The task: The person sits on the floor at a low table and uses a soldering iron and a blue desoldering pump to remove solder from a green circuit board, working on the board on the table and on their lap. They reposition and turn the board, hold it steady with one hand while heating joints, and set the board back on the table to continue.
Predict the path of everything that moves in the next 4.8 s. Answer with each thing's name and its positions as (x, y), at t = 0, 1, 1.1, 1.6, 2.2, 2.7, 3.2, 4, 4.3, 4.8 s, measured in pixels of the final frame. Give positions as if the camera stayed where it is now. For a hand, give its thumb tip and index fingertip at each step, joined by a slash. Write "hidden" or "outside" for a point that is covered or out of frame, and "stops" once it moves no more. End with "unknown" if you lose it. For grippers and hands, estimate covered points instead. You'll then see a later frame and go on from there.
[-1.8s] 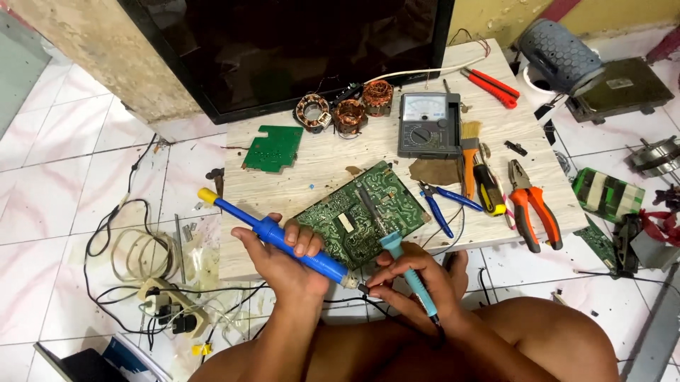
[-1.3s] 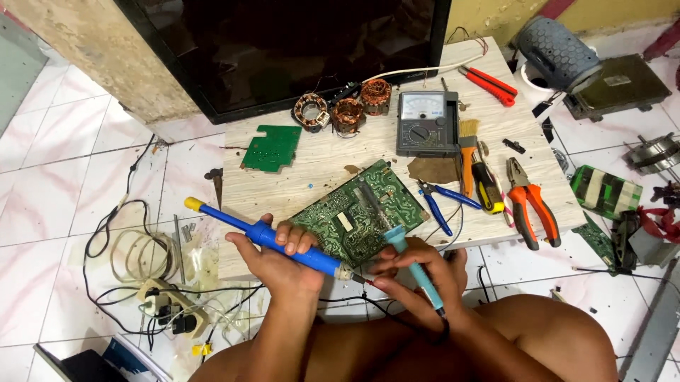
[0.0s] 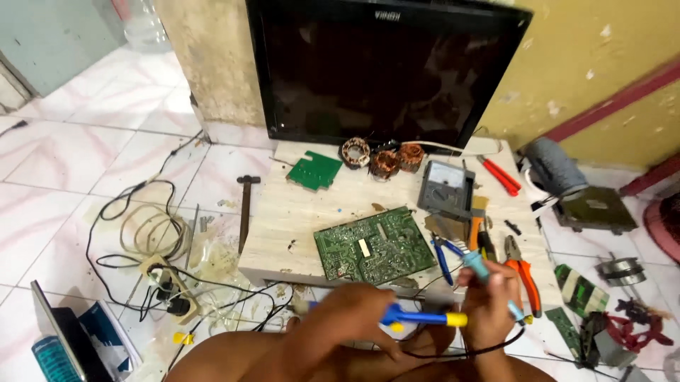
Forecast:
blue desoldering pump: (385, 314) (265, 240) (264, 239) (270, 237) (297, 231) (312, 227) (313, 223) stops
light blue soldering iron: (480, 270) (482, 293) (484, 292) (492, 295) (463, 281) (426, 279) (415, 284) (416, 289) stops
left hand: (393, 362)/(381, 320) (279, 218)/(279, 222) (278, 220)/(276, 226) (283, 219)/(284, 224) (311, 239)/(300, 227) (317, 239)/(314, 230) (317, 236)/(315, 224) stops
right hand: (497, 275)/(484, 266) (511, 302)/(492, 294) (513, 303)/(493, 301) (522, 303)/(503, 306) (471, 285)/(468, 275) (433, 287)/(435, 276) (423, 293)/(422, 281) (423, 296)/(424, 289) stops

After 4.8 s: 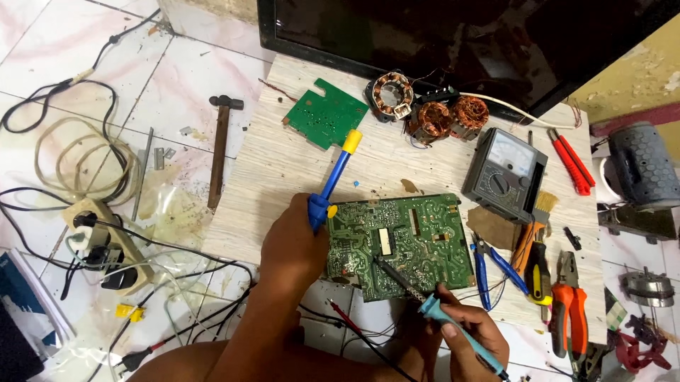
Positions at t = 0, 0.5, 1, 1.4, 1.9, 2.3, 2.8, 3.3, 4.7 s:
right hand: (446, 328)/(446, 317) (446, 334)/(445, 313) (449, 327)/(448, 309) (451, 324)/(446, 305) (452, 322)/(448, 304) (453, 320)/(448, 301) (461, 316)/(450, 299) (462, 314)/(450, 298) (457, 317)/(448, 299)

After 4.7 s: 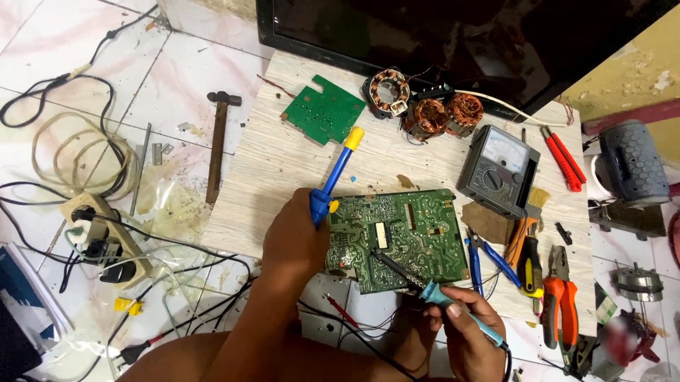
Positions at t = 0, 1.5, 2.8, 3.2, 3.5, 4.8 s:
blue desoldering pump: (319, 204) (319, 203) (348, 220) (326, 212) (323, 209) (340, 210)
left hand: (322, 220)/(319, 210) (324, 218)/(318, 203) (360, 242)/(344, 183) (336, 232)/(325, 174) (339, 228)/(330, 171) (357, 226)/(346, 176)

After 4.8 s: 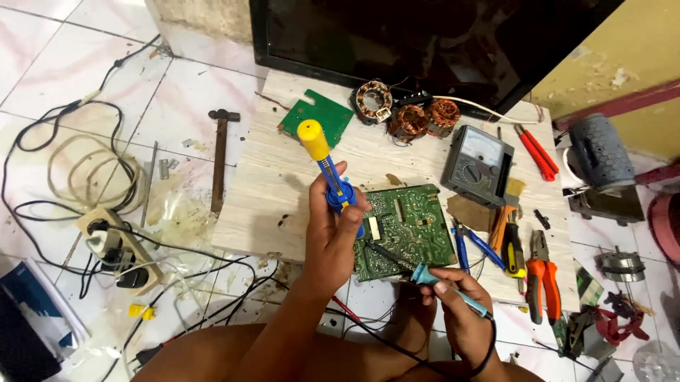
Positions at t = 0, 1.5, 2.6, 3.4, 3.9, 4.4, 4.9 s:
blue desoldering pump: (340, 196) (339, 196) (341, 197) (341, 198) (342, 198) (348, 203) (351, 216)
light blue soldering iron: (428, 278) (428, 278) (430, 278) (430, 277) (429, 277) (430, 276) (504, 274)
left hand: (355, 208)/(343, 168) (352, 206)/(341, 165) (356, 207)/(344, 167) (357, 208)/(344, 167) (357, 208)/(345, 169) (365, 212)/(354, 173) (378, 246)/(371, 199)
right hand: (440, 288)/(432, 274) (441, 289)/(433, 274) (442, 288)/(433, 274) (442, 287)/(433, 273) (441, 287)/(433, 274) (442, 285)/(435, 272) (527, 288)/(513, 274)

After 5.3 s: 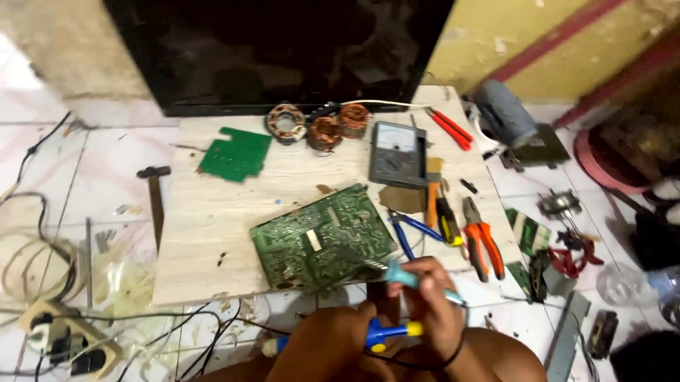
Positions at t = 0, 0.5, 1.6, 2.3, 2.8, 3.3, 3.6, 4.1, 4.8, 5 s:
blue desoldering pump: (359, 336) (329, 287) (254, 245) (258, 250) (253, 261) (261, 270) (267, 268) (260, 257) (251, 240) (231, 252)
light blue soldering iron: (402, 276) (460, 247) (413, 262) (435, 262) (474, 285) (495, 299) (485, 293) (440, 272) (413, 259) (425, 261)
large green circuit board: (323, 239) (323, 239) (333, 248) (344, 252) (349, 268) (349, 268) (349, 268) (338, 246) stops
left hand: (377, 358)/(362, 325) (346, 302)/(332, 282) (272, 250)/(256, 240) (273, 260)/(264, 246) (274, 263)/(257, 256) (286, 267)/(267, 260) (291, 271)/(273, 262) (279, 266)/(265, 251) (272, 246)/(261, 232) (257, 246)/(241, 233)
right hand: (427, 279)/(405, 268) (478, 254)/(467, 246) (432, 261)/(418, 258) (452, 265)/(441, 261) (496, 291)/(481, 284) (518, 304)/(503, 298) (505, 300)/(489, 287) (453, 275)/(442, 268) (426, 261)/(416, 256) (445, 266)/(430, 261)

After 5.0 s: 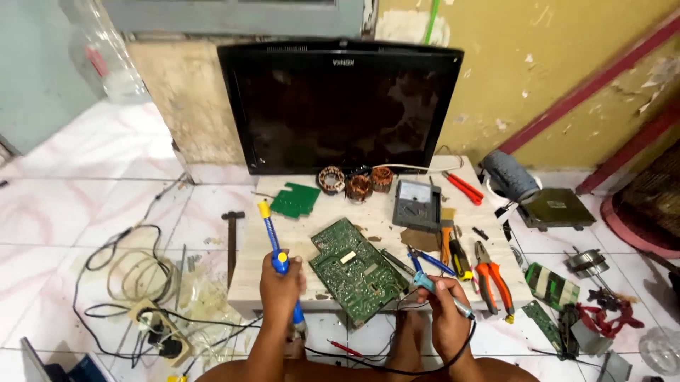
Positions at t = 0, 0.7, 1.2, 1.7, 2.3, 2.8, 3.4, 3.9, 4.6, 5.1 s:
blue desoldering pump: (280, 264) (322, 308) (342, 316) (390, 333) (310, 272) (306, 275) (312, 268) stops
light blue soldering iron: (426, 282) (452, 286) (466, 275) (422, 287) (427, 270) (417, 285) (402, 297) stops
large green circuit board: (355, 271) (355, 271) (355, 271) (355, 271) (364, 273) (360, 284) stops
left hand: (299, 261)/(288, 252) (338, 305)/(337, 301) (361, 332)/(353, 317) (400, 309)/(394, 339) (325, 277)/(319, 273) (318, 283)/(311, 275) (319, 278)/(312, 266) (320, 279)/(312, 268) (319, 277)/(312, 265) (320, 278)/(312, 262)
right hand: (442, 285)/(430, 282) (468, 289)/(455, 284) (489, 280)/(470, 273) (447, 288)/(425, 285) (436, 272)/(435, 269) (427, 285)/(423, 283) (412, 301)/(408, 296) stops

